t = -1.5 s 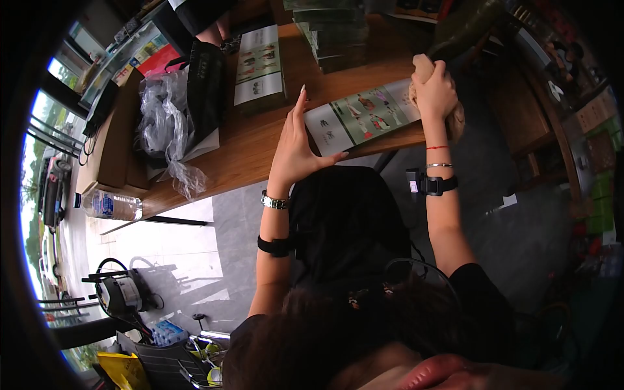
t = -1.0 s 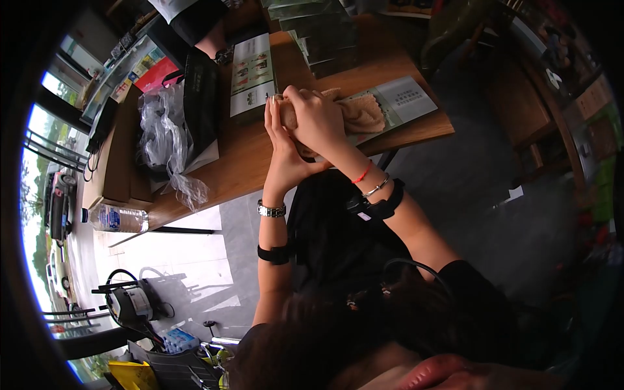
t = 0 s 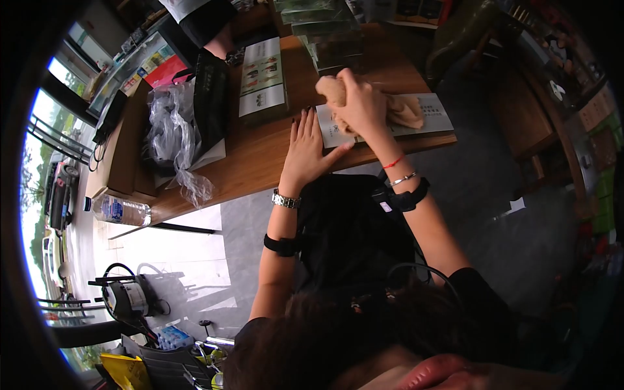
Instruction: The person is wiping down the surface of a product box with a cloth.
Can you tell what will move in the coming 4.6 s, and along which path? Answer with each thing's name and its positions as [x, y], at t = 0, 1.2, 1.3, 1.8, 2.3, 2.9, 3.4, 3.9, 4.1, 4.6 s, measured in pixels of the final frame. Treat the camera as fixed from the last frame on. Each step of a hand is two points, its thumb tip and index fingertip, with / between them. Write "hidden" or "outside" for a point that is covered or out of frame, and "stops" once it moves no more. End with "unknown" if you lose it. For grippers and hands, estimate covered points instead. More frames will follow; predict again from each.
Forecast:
beige cloth: [375, 105] [335, 122] [336, 125] [444, 97] [325, 94] [393, 66] [342, 114] [426, 61] [418, 65] [323, 90]
green and silver illustrated box: [384, 121] [374, 115] [373, 115] [370, 110] [386, 121] [375, 114] [374, 132] [374, 118] [373, 119] [380, 125]
left hand: [344, 139]/[315, 106] [334, 152]/[325, 124] [335, 150]/[323, 120] [333, 145]/[318, 96] [321, 147]/[343, 135] [335, 152]/[346, 134] [330, 149]/[320, 124] [338, 142]/[326, 123] [339, 140]/[324, 121] [335, 141]/[321, 119]
right hand: [328, 98]/[339, 78] [306, 137]/[307, 113] [310, 135]/[317, 108] [441, 88]/[462, 86] [309, 95]/[322, 68] [383, 66]/[400, 49] [274, 122]/[280, 95] [417, 54]/[435, 47] [392, 62]/[410, 46] [322, 87]/[340, 66]

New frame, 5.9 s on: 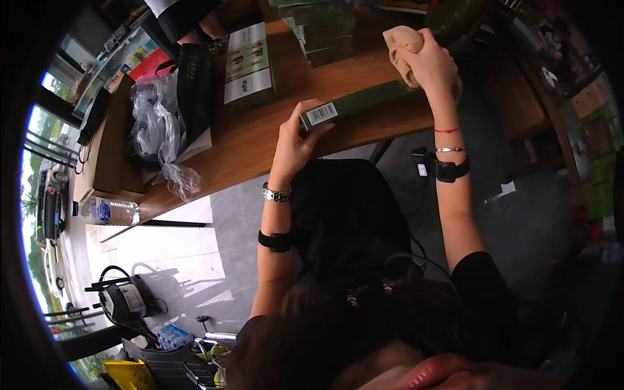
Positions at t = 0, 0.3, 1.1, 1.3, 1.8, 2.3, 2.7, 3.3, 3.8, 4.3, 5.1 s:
beige cloth: [407, 52] [389, 75] [407, 67] [390, 72] [347, 88] [409, 79] [323, 109] [424, 90] [401, 82] [439, 87] [438, 59]
left hand: [333, 124]/[322, 102] [351, 160]/[350, 103] [340, 145]/[295, 82] [339, 139]/[289, 80] [336, 140]/[278, 84] [341, 140]/[283, 79] [334, 136]/[270, 82] [342, 147]/[329, 101] [343, 147]/[328, 98] [334, 152]/[333, 124] [314, 118]/[303, 106]
right hand: [397, 44]/[415, 35] [374, 75]/[392, 58] [400, 63]/[415, 48] [377, 73]/[388, 54] [336, 89]/[345, 66] [370, 68]/[382, 55] [304, 120]/[306, 92] [386, 71]/[403, 57] [389, 79]/[403, 57] [443, 78]/[446, 72] [459, 52]/[445, 40]

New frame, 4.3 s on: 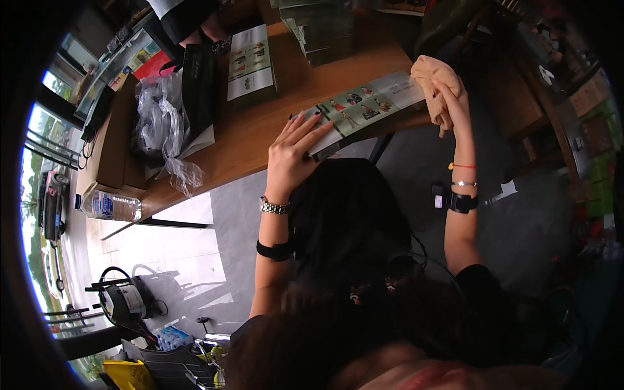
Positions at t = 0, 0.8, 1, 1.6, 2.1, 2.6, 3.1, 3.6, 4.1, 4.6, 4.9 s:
beige cloth: [434, 84] [431, 56] [428, 62] [310, 100] [314, 103] [367, 99] [294, 91] [416, 96] [361, 102] [395, 64] [372, 89]
green and silver illustrated box: [357, 110] [355, 109] [352, 105] [348, 80] [343, 93] [336, 99] [355, 94] [348, 110] [349, 112] [346, 109] [327, 118]
left hand: [333, 146]/[331, 118] [313, 113]/[303, 103] [310, 108]/[301, 99] [264, 99]/[275, 88] [238, 95]/[282, 84] [299, 96]/[305, 94] [270, 95]/[289, 89] [300, 108]/[312, 102] [283, 105]/[298, 100] [293, 107]/[306, 101] [278, 107]/[290, 103]
right hand: [437, 75]/[440, 69] [450, 48]/[438, 38] [440, 59]/[438, 49] [299, 121]/[295, 85] [283, 110]/[281, 100] [367, 92]/[377, 74] [272, 126]/[265, 106] [413, 67]/[423, 64] [289, 104]/[302, 86] [391, 62]/[397, 44] [322, 98]/[326, 74]

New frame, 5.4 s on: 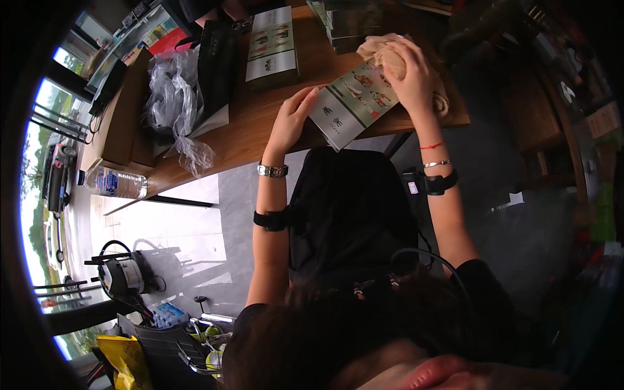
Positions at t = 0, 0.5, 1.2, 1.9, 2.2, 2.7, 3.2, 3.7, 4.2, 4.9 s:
beige cloth: [392, 60] [368, 78] [426, 59] [432, 87] [450, 84] [371, 95] [384, 65] [388, 71] stops
green and silver illustrated box: [361, 97] [362, 96] [358, 88] [394, 72] [402, 47] [317, 109] [264, 111] [346, 87] [359, 158] [251, 35]
left hand: [315, 89]/[325, 86] [313, 90]/[317, 90] [303, 86]/[317, 78] [344, 80]/[347, 62] [383, 81]/[373, 38] [311, 177]/[277, 103] [217, 212]/[226, 161] [399, 218]/[389, 144] [313, 176]/[307, 122] [237, 58]/[224, 63]
right hand: [387, 60]/[391, 42] [343, 98]/[341, 73] [425, 46]/[451, 38] [445, 49]/[428, 39] [459, 60]/[450, 47] [370, 94]/[357, 87] [402, 71]/[402, 45] [367, 98]/[340, 86] [387, 150]/[369, 110] [259, 70]/[283, 17]

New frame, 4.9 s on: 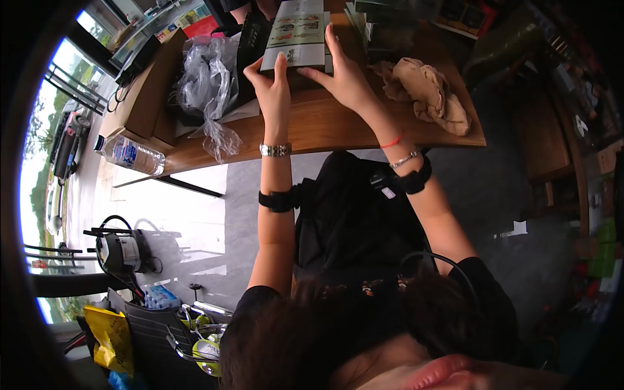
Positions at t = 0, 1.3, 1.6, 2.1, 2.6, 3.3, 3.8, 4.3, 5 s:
beige cloth: [425, 91] [425, 91] [425, 91] [425, 91] [425, 91] [425, 91] [425, 91] [425, 91] [443, 93]
green and silver illustrated box: [296, 33] [310, 37] stops
green and silver illustrated box: hidden hidden hidden outside outside outside outside [390, 17] [323, 129]
left hand: [280, 53]/[265, 55] [302, 72]/[279, 53] [302, 71]/[283, 52] [310, 72]/[283, 49] [313, 75]/[282, 48] [347, 22]/outside outside [354, 72]/[338, 44] [259, 126]/[270, 121]
right hand: [301, 68]/[329, 22] [315, 73]/[337, 40] [312, 74]/[335, 40] outside outside outside outside [375, 113]/[376, 91] [447, 88]/[456, 73]

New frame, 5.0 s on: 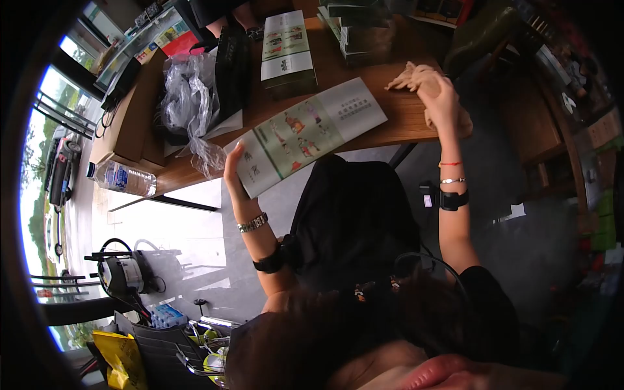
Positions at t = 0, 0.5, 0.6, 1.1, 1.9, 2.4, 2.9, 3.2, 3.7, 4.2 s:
beige cloth: [423, 84] [382, 103] [377, 108] [409, 84] [435, 77] [382, 96] [409, 67] [370, 105] [428, 99] [382, 103]
green and silver illustrated box: [304, 134] [362, 111] [364, 108] [360, 108] [370, 101] [391, 105] [370, 102] [403, 95] [385, 97] [390, 91]
left hand: [241, 137]/[252, 131] [298, 93]/[299, 99] [296, 94]/[300, 97] [298, 88]/[303, 97] [331, 96]/[311, 81] [339, 120]/[334, 107] [346, 118]/[337, 107] [335, 112]/[324, 97] [365, 141]/[371, 106] [356, 132]/[322, 67]
right hand: [426, 79]/[434, 63] [304, 105]/[313, 90] [303, 107]/[308, 88] [396, 82]/[400, 69] [432, 55]/[442, 50] [322, 87]/[327, 70] [397, 54]/[410, 54] [289, 96]/[300, 80] [428, 70]/[437, 68] [351, 99]/[357, 82]

